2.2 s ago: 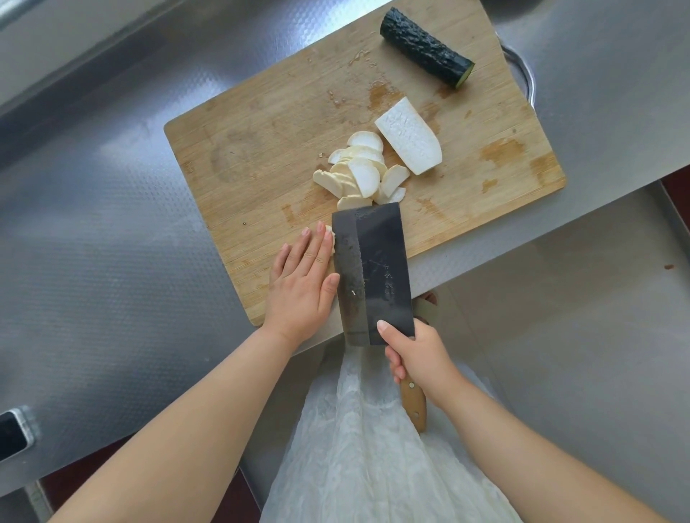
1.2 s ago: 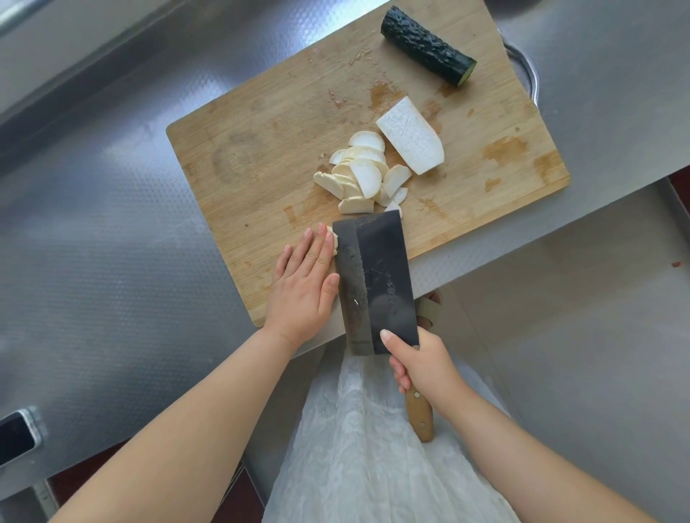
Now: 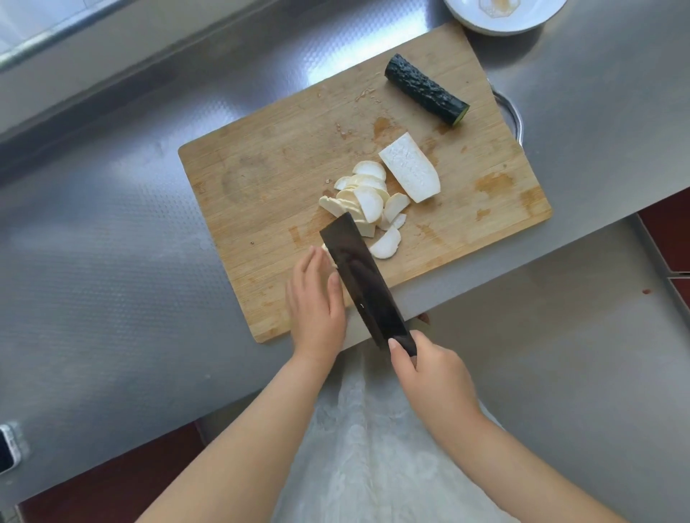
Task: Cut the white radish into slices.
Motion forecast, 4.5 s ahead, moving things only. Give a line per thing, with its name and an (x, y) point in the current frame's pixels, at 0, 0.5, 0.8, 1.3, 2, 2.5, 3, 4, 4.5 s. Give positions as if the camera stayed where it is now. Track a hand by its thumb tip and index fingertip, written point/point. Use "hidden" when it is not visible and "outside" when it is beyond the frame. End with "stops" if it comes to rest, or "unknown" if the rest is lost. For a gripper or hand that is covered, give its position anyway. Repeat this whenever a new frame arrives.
cleaver with wooden handle: (369, 289) (347, 286) (347, 281) (336, 269) (332, 249) (400, 197) (439, 195) (505, 182) (495, 116)
large white radish half: (411, 168) (411, 168) (411, 168) (411, 168) (411, 168) (411, 168) (411, 168) (411, 168) (401, 150)
small white radish end piece: (327, 256) (312, 262) (312, 257) (311, 256) (301, 237) (332, 225) (382, 183) hidden hidden
left hand: (333, 271)/(323, 249) (309, 257)/(312, 270) (309, 255)/(312, 270) (306, 255)/(310, 265) (291, 234)/(285, 244) (334, 225)/(331, 224) (392, 191)/(389, 175) (413, 174)/(393, 130) (390, 150)/(374, 138)
right hand: (393, 342)/(400, 361) (378, 329)/(380, 323) (380, 320)/(389, 328) (369, 305)/(382, 319) (365, 280)/(381, 298) (450, 229)/(453, 231) (508, 189)/(491, 159) (573, 212)/(571, 193) (517, 164)/(523, 182)

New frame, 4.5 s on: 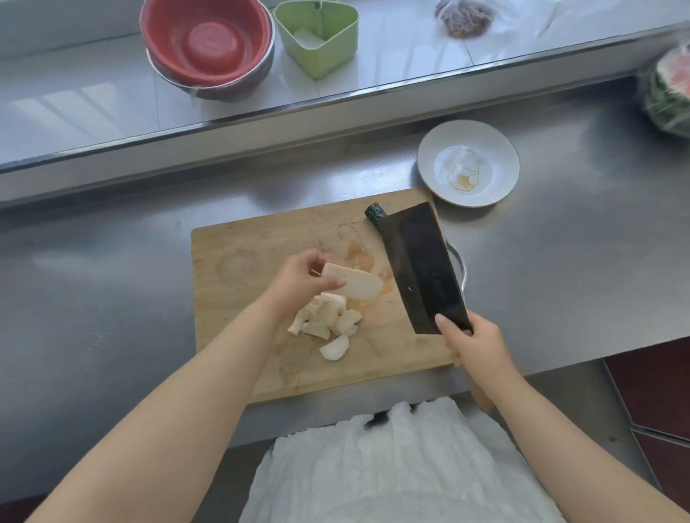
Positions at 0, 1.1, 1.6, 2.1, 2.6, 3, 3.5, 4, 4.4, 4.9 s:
cleaver with wooden handle: (426, 275) (325, 291) (307, 308) (308, 312) (299, 322) (290, 315) (299, 290) (289, 315) (283, 309) (286, 316)
large white radish half: (351, 283) (270, 315) (285, 317) (290, 321) (289, 328) (291, 327) (292, 326) (290, 330) stops
pile of white radish slices: (326, 318) (339, 274) (336, 283) stops
left hand: (344, 280)/(334, 268) (255, 329)/(264, 307) (291, 332)/(284, 316) (297, 330)/(287, 320) (288, 315)/(283, 321) (286, 311)/(285, 319) (290, 317)/(286, 322) (284, 317)/(284, 321) (283, 309)/(284, 320) (285, 321)/(285, 322)
right hand: (437, 316)/(440, 330) (352, 313)/(358, 320) (336, 339)/(336, 334) (350, 335)/(351, 343) (352, 351)/(342, 348) (354, 355)/(339, 354) (327, 321)/(332, 329) (344, 351)/(335, 354) (341, 350)/(331, 349) (336, 352)/(329, 352)

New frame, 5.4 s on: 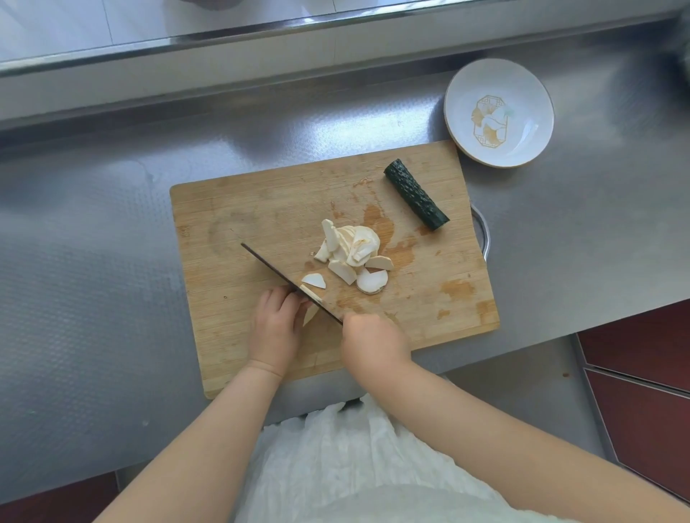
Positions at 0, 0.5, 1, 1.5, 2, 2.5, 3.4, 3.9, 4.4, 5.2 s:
cleaver with wooden handle: (295, 286) (304, 295) (298, 286) (317, 278) (299, 291) (319, 279) (294, 286) (293, 293) (283, 284) (289, 284)
right hand: (365, 332)/(354, 330) (360, 331)/(355, 332) (360, 330)/(351, 331) (355, 317)/(359, 326) (360, 336)/(354, 343) (352, 318)/(359, 331) (348, 333)/(344, 337) (349, 335)/(348, 341) (342, 331)/(335, 333) (343, 333)/(340, 342)

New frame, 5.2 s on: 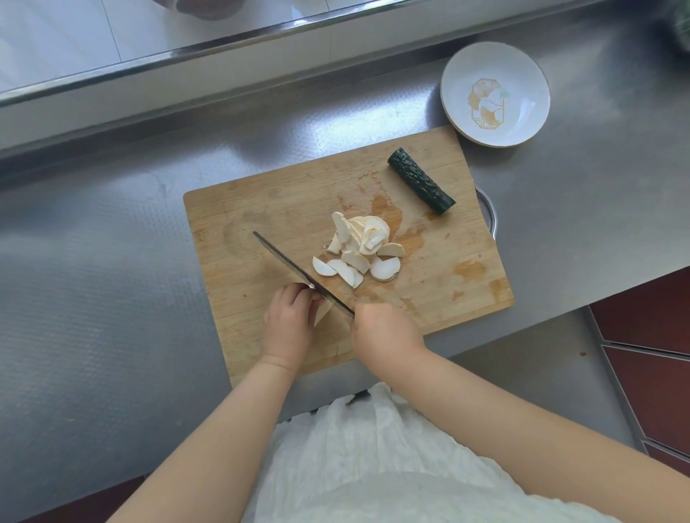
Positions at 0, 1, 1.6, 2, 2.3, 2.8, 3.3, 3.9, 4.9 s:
left hand: (316, 300)/(313, 302) (316, 300)/(310, 302) (312, 307)/(307, 306) (314, 307)/(308, 305) (313, 303)/(307, 306) (310, 310)/(309, 308) stops
right hand: (362, 319)/(360, 327) (362, 321)/(360, 326) (360, 317)/(365, 327) (360, 325)/(358, 331) (355, 321)/(350, 325) (357, 326)/(358, 331) (353, 321)/(349, 325) stops

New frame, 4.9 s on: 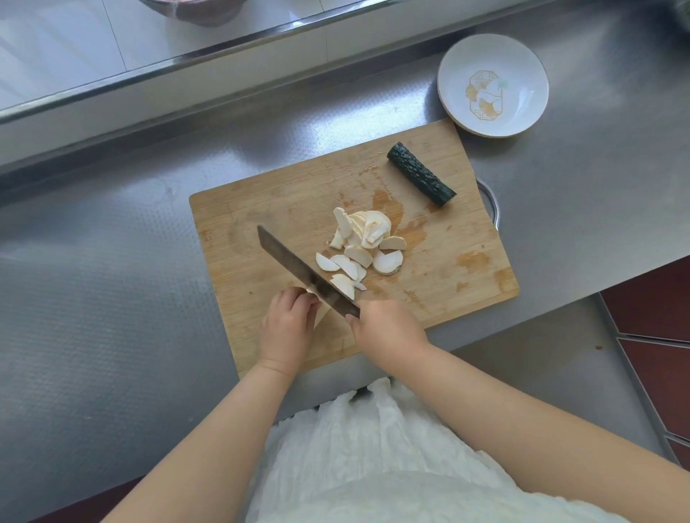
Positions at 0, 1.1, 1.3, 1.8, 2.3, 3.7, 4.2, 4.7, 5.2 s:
cleaver with wooden handle: (308, 277) (302, 285) (300, 286) (305, 274) (300, 286) (288, 285) (295, 281) (283, 286) (299, 281)
large white radish half: (319, 308) (317, 313) (317, 315) (314, 313) (313, 318) stops
left hand: (312, 308)/(309, 306) (311, 311)/(307, 310) (311, 312)/(308, 309) (309, 315)/(304, 316) (306, 314)/(303, 312) (305, 314)/(302, 312) (304, 319)/(301, 316) stops
right hand: (355, 314)/(358, 322) (352, 315)/(357, 325) (356, 321)/(356, 328) (339, 309)/(350, 319) (353, 326)/(352, 332) (348, 321)/(345, 331) (336, 315)/(346, 324) (349, 327)/(341, 332) (337, 317)/(348, 328)

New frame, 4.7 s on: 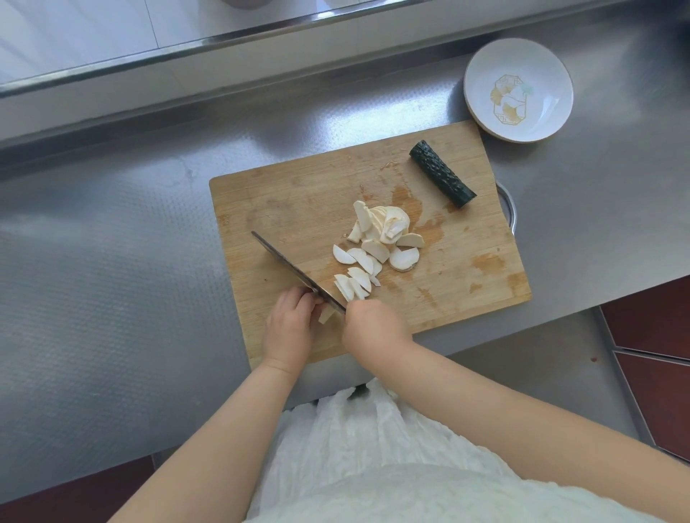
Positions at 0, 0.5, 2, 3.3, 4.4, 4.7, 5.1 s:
cleaver with wooden handle: (301, 275) (317, 271) (308, 285) (352, 258) (338, 268) (333, 263) (342, 256)
large white radish half: (325, 313) (323, 309) (323, 315) (344, 288) stops
left hand: (316, 312)/(314, 307) (318, 310)/(314, 309) (315, 311)/(312, 309) (348, 302)/(338, 292) (341, 292)/(338, 290) stops
right hand: (365, 320)/(356, 324) (352, 309)/(362, 321) (355, 323)/(359, 331) (382, 294)/(386, 301) (384, 310)/(386, 316) (383, 308)/(383, 312) (372, 295)/(381, 304)

